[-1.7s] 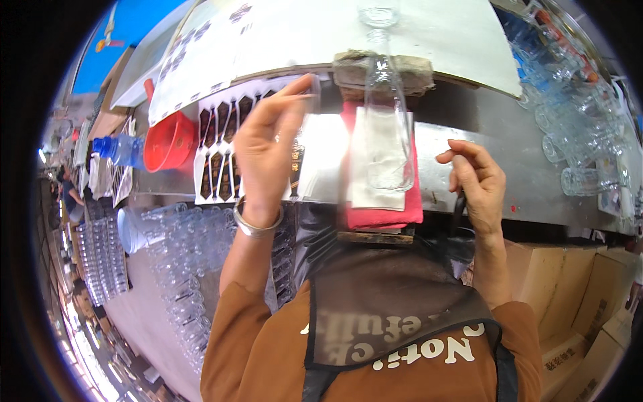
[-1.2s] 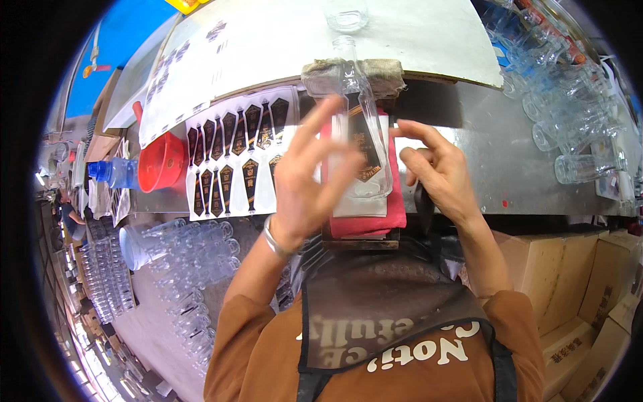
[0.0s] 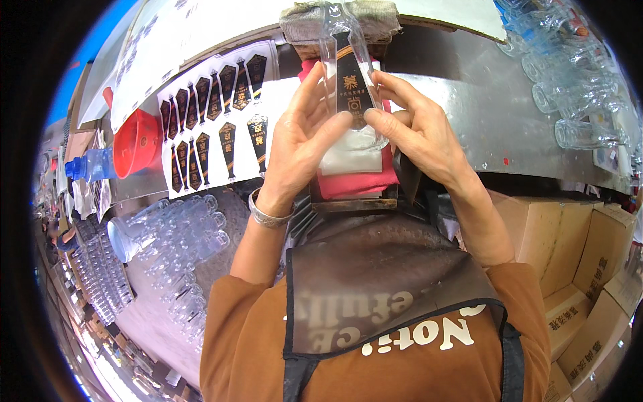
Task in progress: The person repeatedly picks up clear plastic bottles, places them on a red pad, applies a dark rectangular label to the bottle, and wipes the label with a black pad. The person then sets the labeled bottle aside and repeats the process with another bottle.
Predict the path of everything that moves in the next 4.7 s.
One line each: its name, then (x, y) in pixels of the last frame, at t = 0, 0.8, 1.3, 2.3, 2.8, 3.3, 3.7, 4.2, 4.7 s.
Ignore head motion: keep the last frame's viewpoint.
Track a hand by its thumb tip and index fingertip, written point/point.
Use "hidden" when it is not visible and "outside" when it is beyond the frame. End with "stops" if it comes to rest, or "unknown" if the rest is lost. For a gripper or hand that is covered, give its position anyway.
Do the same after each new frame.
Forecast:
black squeegee pad: (410, 176) (409, 177) (419, 78) (398, 67) (398, 95) (409, 102) (414, 114) (367, 35) (355, 5)
black and gold tie-shaped label: (352, 88) (352, 87) (354, 93) (353, 100) (358, 103) (354, 99) (349, 99) (352, 98) (367, 90)
left hand: (350, 116)/(320, 65) (352, 117)/(320, 68) (355, 118)/(316, 68) (294, 43)/(313, 47) (327, 35)/(349, 55) (330, 23)/(339, 59) (326, 23)/(340, 41) (355, 152)/(307, 84) (359, 152)/(300, 79)
right hand: (369, 116)/(377, 78) (370, 116)/(377, 79) (433, 51)/(416, 49) (399, 44)/(384, 43) (348, 34)/(362, 60) (378, 34)/(361, 66) (397, 47)/(373, 75) (372, 29)/(347, 4) (365, 10)/outside

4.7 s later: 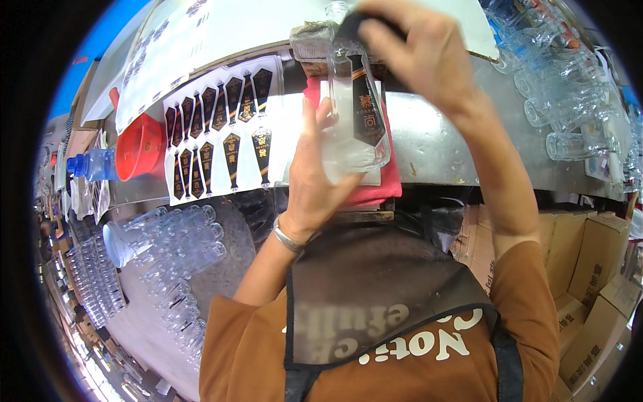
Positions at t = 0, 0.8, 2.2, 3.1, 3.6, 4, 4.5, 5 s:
black squeegee pad: (360, 28) (377, 53) (416, 171) (433, 181) hidden hidden hidden (403, 171)
black and gold tie-shaped label: (367, 109) (347, 117) hidden (354, 110) (352, 110) hidden hidden hidden
clear barcode label: hidden hidden hidden (188, 21) (174, 75) (349, 91) (349, 112) (347, 109)
left hand: (358, 167)/(306, 96) (343, 172)/(310, 101) (373, 169)/(304, 92) (203, 32)/(188, 28) (175, 90)/(173, 79) (347, 129)/(346, 76) (356, 131)/(353, 80) (352, 125)/(349, 79)
right hand: (369, 33)/(365, 16) (390, 56)/(384, 31) (402, 114)/(373, 132) (421, 129)/(417, 116) (381, 170)/(385, 114) (375, 170)/(385, 117) (378, 167)/(381, 115) (368, 115)/(369, 96)

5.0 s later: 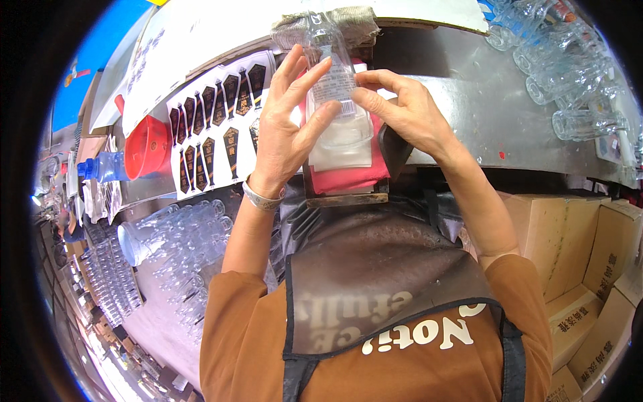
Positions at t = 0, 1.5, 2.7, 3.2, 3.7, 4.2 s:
clear bottle: (334, 85) (340, 65) (336, 92) (225, 205) (220, 216) hidden
black squeegee pad: (396, 151) hidden hidden (359, 126) (384, 94) (541, 86)
left hand: (338, 107)/(330, 62) (358, 146)/(276, 88) (333, 1)/outside (159, 227)/(153, 198) (204, 217)/(197, 217) (179, 222)/(169, 224)
right hand: (353, 95)/(358, 78) (338, 131)/(322, 128) (335, 85)/(328, 80) (377, 119)/(350, 87) (390, 81)/(369, 56) (547, 35)/(531, 39)

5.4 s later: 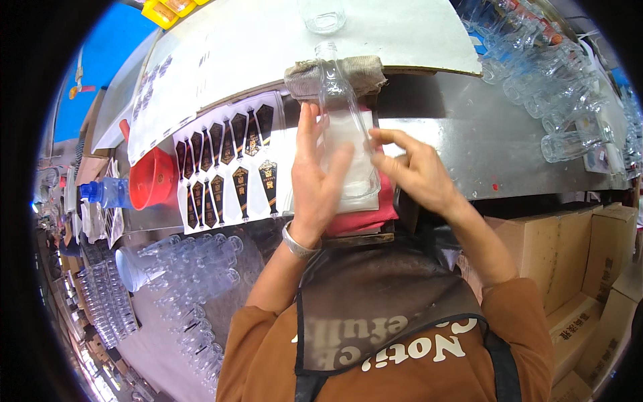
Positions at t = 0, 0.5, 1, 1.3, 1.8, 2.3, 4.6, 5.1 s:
clear bottle: (345, 131) (332, 135) (332, 135) (332, 135) (347, 127) (345, 126) (347, 132) (350, 131)
black squeegee pad: hidden (419, 221) (412, 196) (407, 180) (398, 150) hidden (422, 185) (352, 70)
black and gold tie-shaped label: (268, 180) (268, 180) (260, 182) (294, 169) (354, 150) (341, 151) (348, 146) (354, 150)
left hand: (345, 143)/(311, 107) (291, 198)/(270, 170) (225, 199)/(260, 165) (268, 226)/(296, 147) (360, 154)/(314, 101) (325, 138)/(300, 93) (344, 165)/(320, 122) (351, 167)/(319, 122)
right hand: (374, 158)/(374, 135) (401, 177)/(404, 148) (352, 188)/(345, 167) (339, 166)/(331, 155) (347, 106)/(359, 99) (347, 156)/(359, 106) (398, 118)/(385, 119) (359, 70)/(339, 48)

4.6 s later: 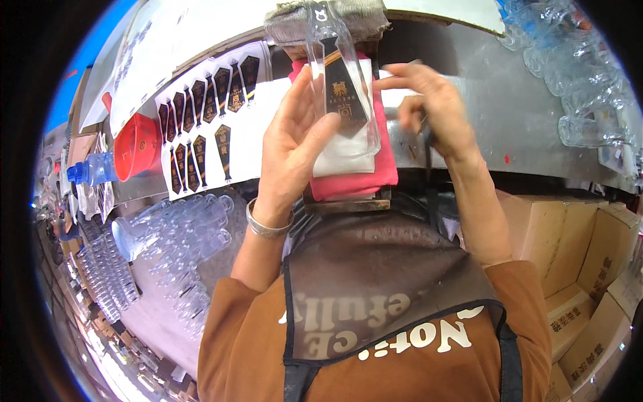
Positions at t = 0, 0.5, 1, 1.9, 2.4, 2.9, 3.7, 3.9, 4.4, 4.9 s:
clear bottle: (342, 82) (345, 80) (339, 69) (342, 84) (341, 89) (343, 87) (342, 81) (342, 81) (341, 84) (340, 86)
black squeegee pad: (427, 149) (348, 8) (353, 6) (362, 2) (414, 86) (393, 102) (399, 80) (387, 33) (341, 74) (349, 77)
black and gold tie-shaped label: (343, 98) (350, 103) (345, 75) (349, 101) (344, 113) (346, 110) (348, 103) (347, 100) (352, 110) (345, 109)
left hand: (336, 119)/(310, 71) (344, 123)/(308, 71) (301, 114)/(275, 80) (356, 163)/(303, 85) (327, 31)/(326, 52) (309, 34)/(338, 54) (293, 37)/(324, 45) (306, 99)/(286, 68) (361, 164)/(280, 84) (355, 161)/(287, 86)
right hand: (405, 70)/(388, 70) (357, 8)/outside (369, 127)/(337, 115) (373, 5)/outside (398, 33)/(376, 48) (335, 31)/(355, 70) (353, 13)/(357, 57) (391, 16)/outside (346, 78)/(318, 60) (376, 86)/(348, 70)

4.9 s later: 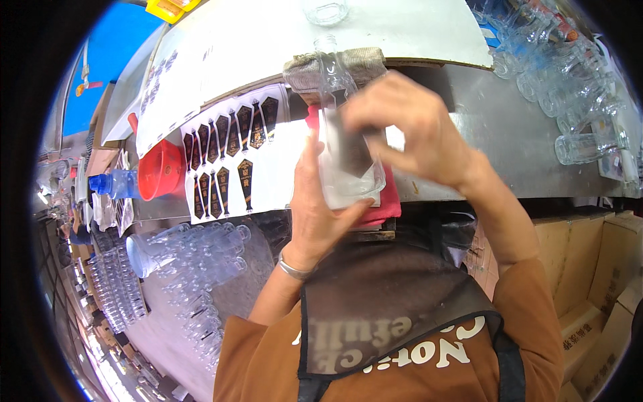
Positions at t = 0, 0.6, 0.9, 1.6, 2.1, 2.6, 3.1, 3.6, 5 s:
black squeegee pad: (352, 126) (410, 176) (431, 196) hidden hidden hidden (432, 148) (410, 146) (339, 83)
black and gold tie-shaped label: (352, 151) (349, 136) (347, 135) (347, 135) hidden hidden hidden hidden hidden
clear barcode label: hidden (159, 65) (159, 65) (181, 107) (331, 108) (343, 136) (344, 144) (344, 142) (343, 135)
left hand: (362, 197)/(302, 132) (369, 196)/(327, 142) (190, 85)/(157, 85) (186, 126)/(177, 112) (337, 161)/(328, 119) (345, 153)/(339, 110) (344, 156)/(340, 117) (345, 155)/(340, 115) (365, 192)/(279, 137)
right hand: (375, 132)/(350, 121) (384, 169)/(385, 147) (407, 148)/(406, 129) (398, 187)/(387, 139) (375, 189)/(375, 136) (372, 190)/(372, 133) (449, 119)/(427, 124) (416, 128)/(407, 117) (355, 92)/(342, 82)

